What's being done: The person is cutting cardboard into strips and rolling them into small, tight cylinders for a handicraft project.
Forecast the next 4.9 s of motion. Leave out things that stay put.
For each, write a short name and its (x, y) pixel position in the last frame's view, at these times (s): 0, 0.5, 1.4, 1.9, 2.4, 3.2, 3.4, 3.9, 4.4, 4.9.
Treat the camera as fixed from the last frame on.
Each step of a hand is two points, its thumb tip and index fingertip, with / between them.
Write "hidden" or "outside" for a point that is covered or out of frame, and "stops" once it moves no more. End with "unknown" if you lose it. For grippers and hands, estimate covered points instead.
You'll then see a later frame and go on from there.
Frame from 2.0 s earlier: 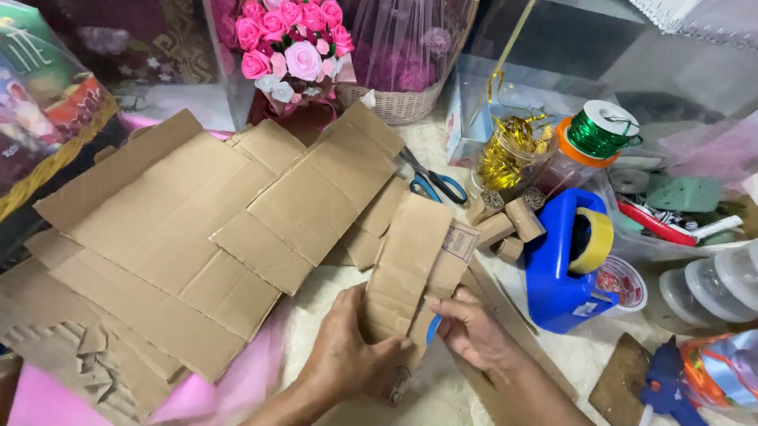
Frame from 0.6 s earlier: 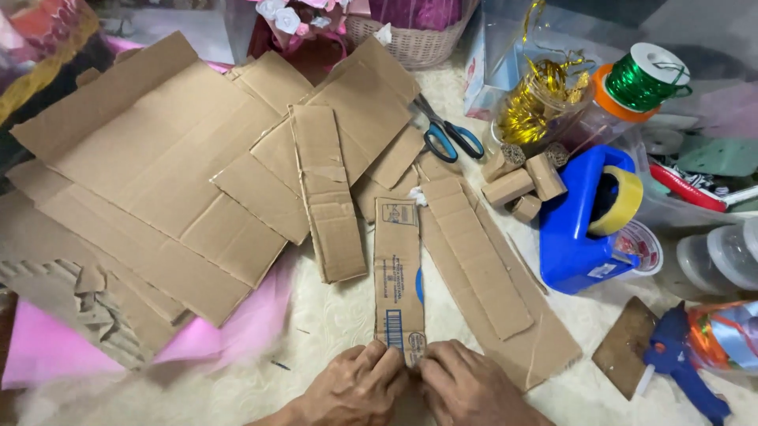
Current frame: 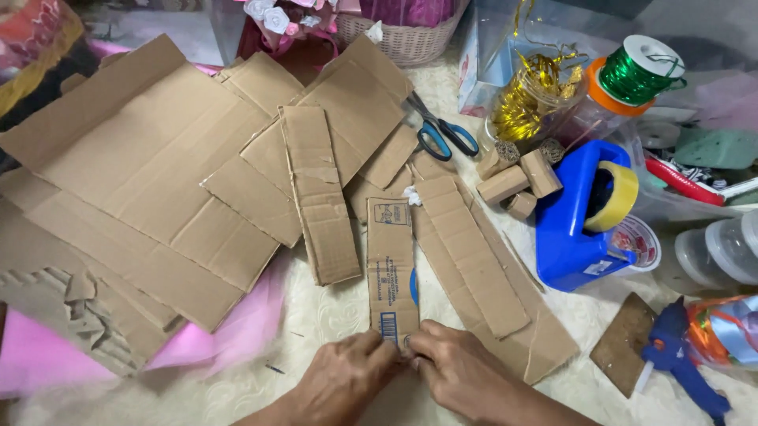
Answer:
cardboard strip with blue print: (392, 276) (394, 276) (386, 273) (385, 281) (392, 293) (389, 299) (390, 310) (397, 311) stops
left hand: (400, 365)/(393, 359) (390, 362)/(388, 364) (385, 352)/(391, 339) (386, 342)/(385, 339) (388, 356)/(392, 348) (381, 349)/(391, 348) (388, 358)/(387, 358) (400, 358)/(391, 356) (382, 342)/(390, 349) (399, 343)/(393, 336)
right hand: (417, 357)/(414, 366) (413, 350)/(418, 352) (418, 333)/(418, 341) (421, 337)/(416, 333) (419, 341)/(422, 335) (419, 349)/(419, 346) (427, 355)/(421, 343) (422, 350)/(420, 347) (416, 347)/(424, 352) (419, 356)/(416, 337)

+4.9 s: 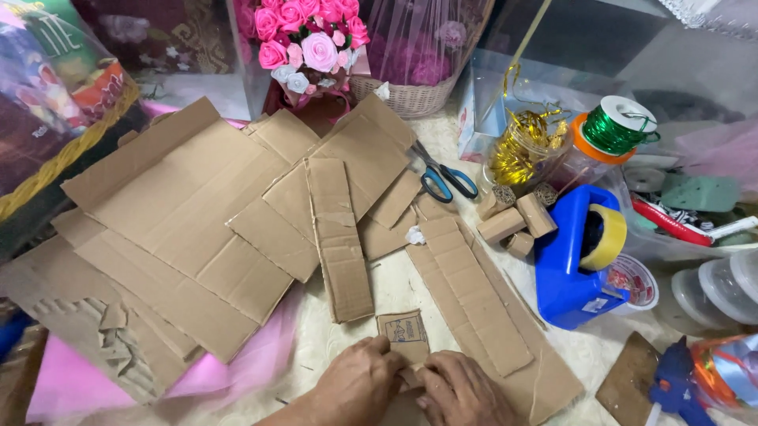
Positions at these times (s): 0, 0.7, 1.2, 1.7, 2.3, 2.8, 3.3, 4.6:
cardboard strip with blue print: (404, 347) (402, 330) (396, 327) (396, 309) (412, 308) (411, 341) (414, 341) (403, 350)
left hand: (404, 380)/(399, 373) (397, 348)/(387, 348) (397, 329)/(375, 331) (394, 324)/(389, 298) (412, 323)/(383, 333) (422, 357)/(409, 375) (422, 354)/(416, 376) (405, 362)/(414, 375)
right hand: (424, 392)/(421, 373) (414, 339)/(419, 342) (408, 337)/(408, 326) (405, 302)/(409, 300) (430, 306)/(410, 280) (415, 316)/(430, 337) (414, 334)/(411, 329) (660, 267)/(657, 282)

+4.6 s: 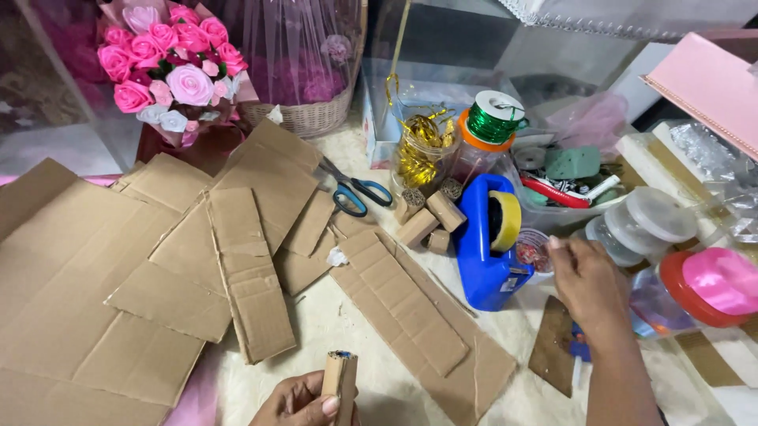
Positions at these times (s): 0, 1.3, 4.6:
right hand: (553, 241)/(556, 253) (521, 281)/(520, 295) (503, 300)/(514, 319)

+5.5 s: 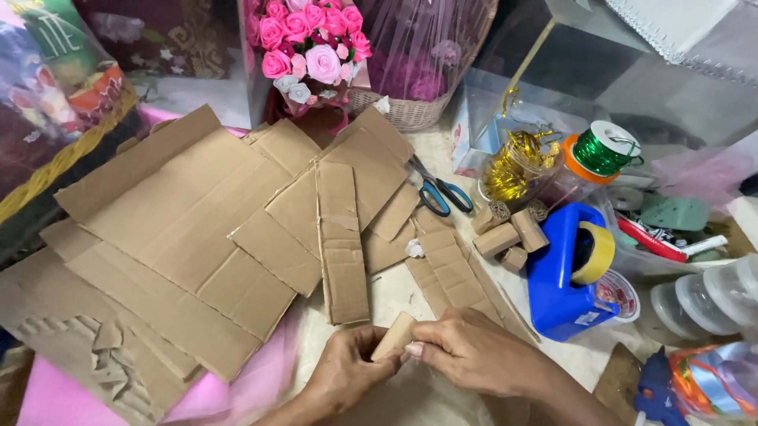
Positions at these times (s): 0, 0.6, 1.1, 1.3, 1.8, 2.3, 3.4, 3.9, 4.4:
cardboard strip with blue print: (393, 337) (392, 329) (393, 326) (394, 324) (390, 325) (396, 323) (386, 353) (389, 325) (388, 322)
plain cardboard strip: (342, 244) (342, 244) (342, 244) (342, 244) (342, 244) (342, 244) (342, 244) (448, 258) (436, 266)
left hand: (405, 353)/(408, 346) (403, 350)/(394, 330) (398, 351)/(395, 324) (398, 334)/(399, 328) (403, 330)/(382, 338) (394, 322)/(389, 339) (376, 337)/(398, 348) (378, 326)/(391, 288) (390, 338)/(389, 308)
right hand: (406, 348)/(439, 360) (405, 334)/(411, 340) (404, 330)/(417, 339) (409, 334)/(420, 343) (402, 336)/(415, 346) (401, 335)/(425, 343) (345, 262)/(364, 216) (462, 274)/(466, 236) (446, 296)/(445, 268)

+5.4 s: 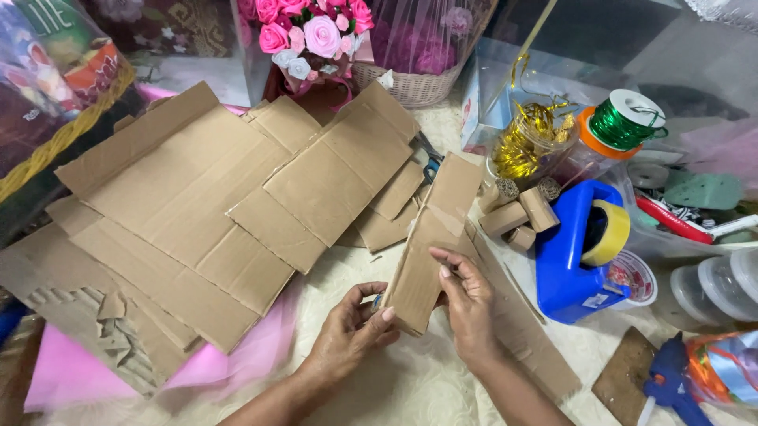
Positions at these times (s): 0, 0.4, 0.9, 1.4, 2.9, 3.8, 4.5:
plain cardboard strip: (434, 244) (434, 247) (418, 242) (453, 236) (445, 260) (378, 261) (420, 251)
left hand: (390, 312)/(388, 290) (385, 309)/(382, 293) (380, 308)/(376, 292) (399, 330)/(397, 306) (396, 342)/(388, 322) (413, 338)/(417, 333) (451, 325)/(442, 329)
right hand: (443, 270)/(434, 251) (439, 275)/(432, 254) (434, 283)/(447, 244) (420, 338)/(421, 305) (425, 330)/(423, 325) (425, 326)/(409, 306) (583, 294)/(571, 271)

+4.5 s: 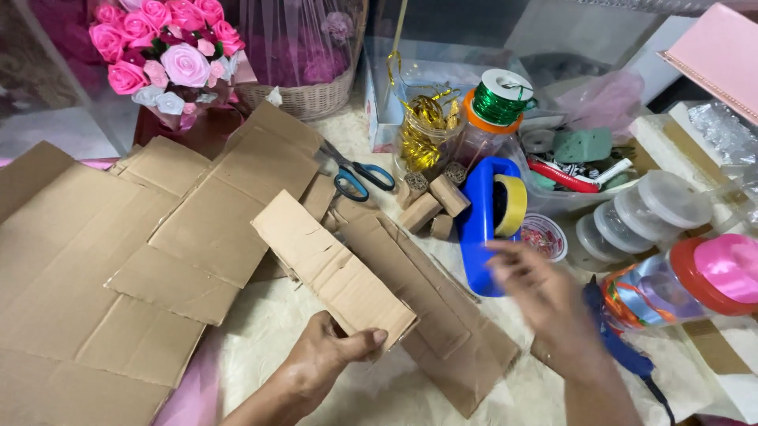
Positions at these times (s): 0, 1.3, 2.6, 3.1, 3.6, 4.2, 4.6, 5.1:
plain cardboard strip: (334, 272) (324, 274) (321, 272) (320, 271) (318, 264) (298, 252) (291, 249) (275, 255)
left hand: (384, 336)/(377, 343) (375, 334)/(363, 343) (372, 332)/(348, 343) (369, 329)/(369, 328) (369, 326)/(362, 341) (372, 335)/(353, 348) (375, 329)/(353, 342) (380, 326)/(352, 354)
right hand: (494, 275)/(483, 254) (522, 267)/(522, 277) (519, 270)/(522, 284) (515, 268)/(525, 294) (498, 293)/(507, 316) (393, 340)/(417, 356) (391, 327)/(408, 341) (394, 328)/(396, 335)

